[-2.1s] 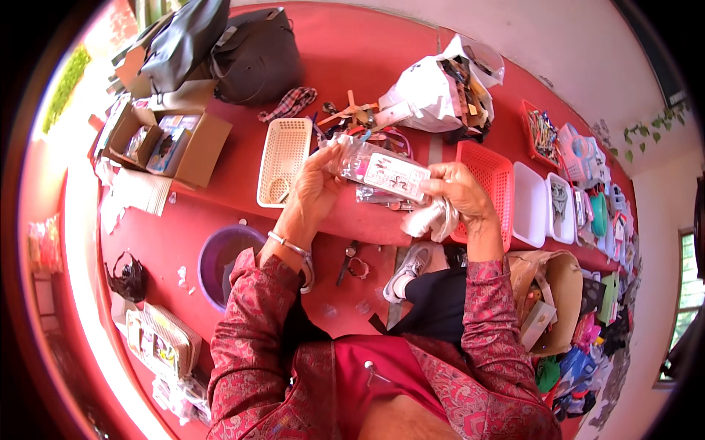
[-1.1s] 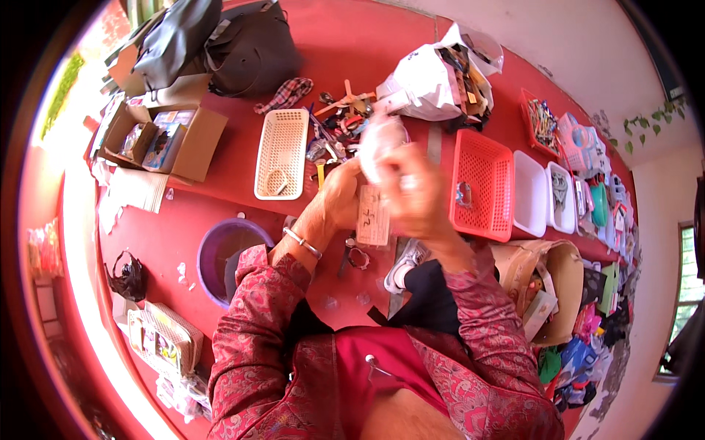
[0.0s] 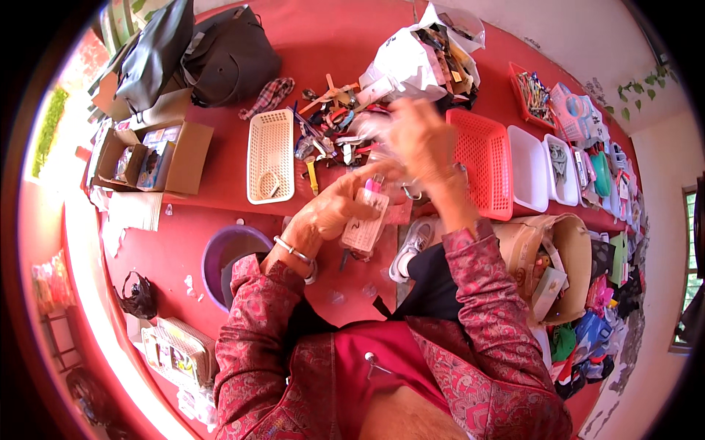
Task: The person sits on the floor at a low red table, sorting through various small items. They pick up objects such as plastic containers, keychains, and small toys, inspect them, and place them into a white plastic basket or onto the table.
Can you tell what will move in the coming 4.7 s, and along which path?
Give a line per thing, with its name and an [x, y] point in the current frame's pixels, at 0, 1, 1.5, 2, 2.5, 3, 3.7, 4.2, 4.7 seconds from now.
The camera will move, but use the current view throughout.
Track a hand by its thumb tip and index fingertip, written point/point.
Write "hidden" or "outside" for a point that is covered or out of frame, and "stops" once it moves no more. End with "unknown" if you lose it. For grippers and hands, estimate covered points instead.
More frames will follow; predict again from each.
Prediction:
pink watch in clear packet: [369, 211] [376, 194] [367, 178] [348, 162] [330, 143] [331, 151] [342, 145] [363, 169] [288, 152]
white wiping cloth: [380, 126] [444, 155] [445, 133] [423, 117] [391, 212] [384, 204] [406, 187] [412, 198] [314, 179]
left hand: [380, 220]/[401, 171] [380, 201]/[397, 161] [371, 187]/[379, 139] [350, 167]/[346, 123] [332, 145]/[320, 110] [322, 140]/[334, 119] [336, 151]/[332, 120] [361, 175]/[362, 140] [345, 186]/[346, 144]
right hand: [399, 122]/[396, 112] [432, 113]/[437, 120] [453, 100]/[456, 103] [431, 97]/[435, 102] [365, 179]/[364, 182] [365, 172]/[370, 177] [392, 151]/[397, 157] [382, 187]/[385, 185] [297, 161]/[299, 169]

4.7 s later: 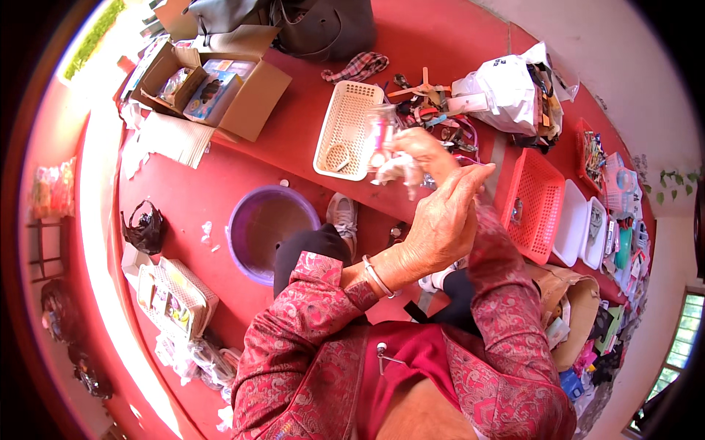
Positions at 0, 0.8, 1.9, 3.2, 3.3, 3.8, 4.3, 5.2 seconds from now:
pink watch in clear packet: [381, 134] [356, 149] stops
white wiping cloth: [399, 170] [486, 200] [540, 225] [499, 191] [504, 191] [509, 195] [513, 199] [547, 199]
yellow strap watch: [394, 160] [394, 160] [381, 151] [515, 148] [514, 151] [510, 166] [522, 183] [515, 161]
left hand: [464, 203]/[489, 167] [434, 280]/[433, 275] [384, 163]/[379, 153] [484, 146]/[489, 144] [482, 154]/[489, 154] [504, 178]/[510, 155] [510, 198]/[513, 175] [503, 172]/[507, 162]
right hand: [388, 146]/[386, 155] [476, 166]/[481, 178] [556, 208]/[554, 218] [520, 153]/[510, 149] [517, 155]/[512, 152] [514, 172]/[517, 158] [526, 177]/[527, 162] [573, 171]/[564, 172]

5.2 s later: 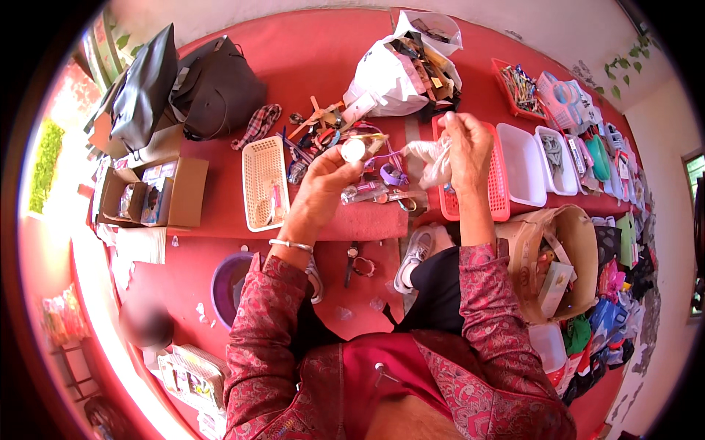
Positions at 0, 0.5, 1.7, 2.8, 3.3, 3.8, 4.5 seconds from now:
white wiping cloth: [431, 161] [442, 145] hidden [419, 187] [399, 200] [408, 196] [413, 183]
yellow strap watch: [356, 150] [360, 144] hidden [351, 164] [380, 164] [368, 173] [262, 148]
left hand: [359, 165]/[364, 153] [315, 171]/[326, 157] [399, 205]/[393, 197] [341, 163]/[351, 153] [373, 184]/[379, 173] [372, 192]/[374, 188] [266, 167]/[267, 162]
right hand: [442, 118]/[437, 124] [458, 113]/[451, 114] [368, 172]/[370, 168] [402, 138]/[404, 155] [383, 163]/[381, 168] [401, 156]/[397, 155] [412, 144]/[414, 144]

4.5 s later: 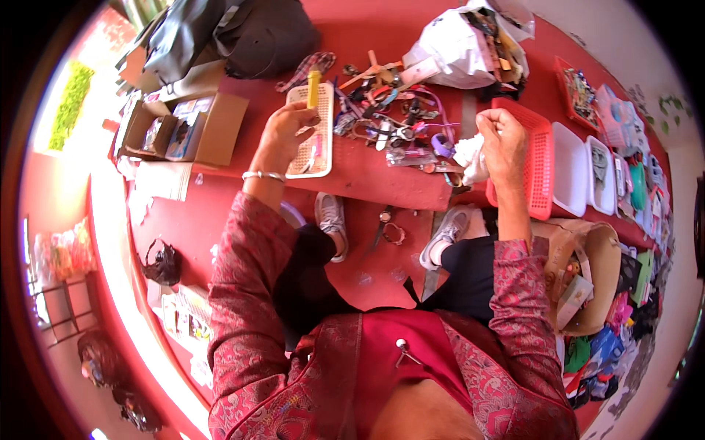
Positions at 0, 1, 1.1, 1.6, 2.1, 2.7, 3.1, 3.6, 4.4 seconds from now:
white wiping cloth: [471, 158] [469, 157] [469, 155] [429, 182] [440, 160] [452, 136] [467, 160] [465, 152] [428, 112]
yellow strap watch: [313, 91] [299, 150] stops
white strap watch: [383, 133] [383, 133] [383, 133] [383, 133] [372, 135] [419, 124] [434, 147] [428, 160] hidden
left hand: [313, 113]/[314, 108] [301, 162]/[296, 158] [297, 159]/[295, 148] [401, 207]/[394, 201] [404, 249]/[403, 246] [408, 232]/[404, 236] [388, 149]/[399, 122] [421, 173]/[436, 144] [415, 158]/[425, 136]
right hand: [477, 117]/[479, 118] [477, 118]/[478, 120] [477, 116]/[479, 119] [405, 151]/[421, 151] [379, 142]/[381, 139] [446, 105]/[444, 109] [461, 108]/[457, 113] [470, 96]/[465, 105] [414, 115]/[417, 119]

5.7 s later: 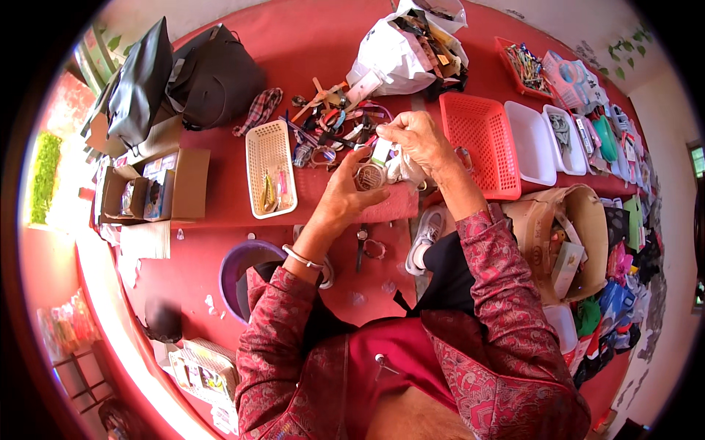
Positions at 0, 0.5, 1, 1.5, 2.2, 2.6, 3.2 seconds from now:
white wiping cloth: [405, 167] [420, 126] [432, 127] [411, 137] [420, 133] [422, 138] hidden
white strap watch: [373, 169] [368, 160] [314, 155] [278, 174] [279, 175] hidden hidden
left hand: [387, 186]/[373, 153] [349, 158]/[390, 158] [306, 154]/[322, 148] [273, 194]/[264, 190] [282, 194]/[282, 170] [285, 156]/[283, 139] [311, 158]/[307, 144]
right hand: [379, 129]/[385, 137] [432, 81]/[424, 91] [436, 84]/[439, 91] [404, 95]/[411, 102] [421, 89]/[427, 97] [417, 90]/[422, 100] [387, 172]/[387, 166]

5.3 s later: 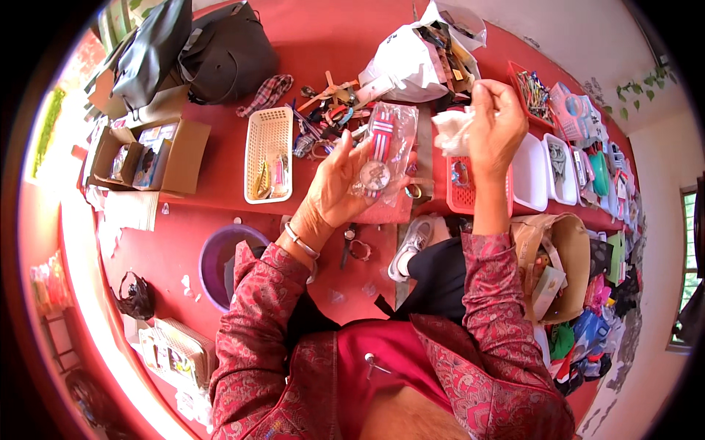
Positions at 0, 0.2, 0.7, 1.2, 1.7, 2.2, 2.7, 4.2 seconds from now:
white wiping cloth: [454, 131] [445, 140] [425, 160] [410, 166] [409, 160] [407, 154] [406, 147] [301, 182]
striped strap watch in clear packet: [382, 152] [354, 128] [383, 164] [393, 154] [384, 186] [358, 136] [361, 159] [277, 175]
left hand: [347, 129]/[395, 131] [332, 131]/[364, 122] [364, 144]/[398, 141] [397, 177]/[383, 116] [387, 203]/[402, 159] [361, 155]/[375, 145] [345, 145]/[385, 145] [381, 301]/[383, 290]
right hand: [460, 92]/[460, 90] [334, 173]/[338, 170] [411, 114]/[404, 130] [406, 119]/[414, 135] [385, 124]/[391, 122] [362, 139]/[366, 137] [408, 124]/[395, 93] [291, 165]/[282, 159]

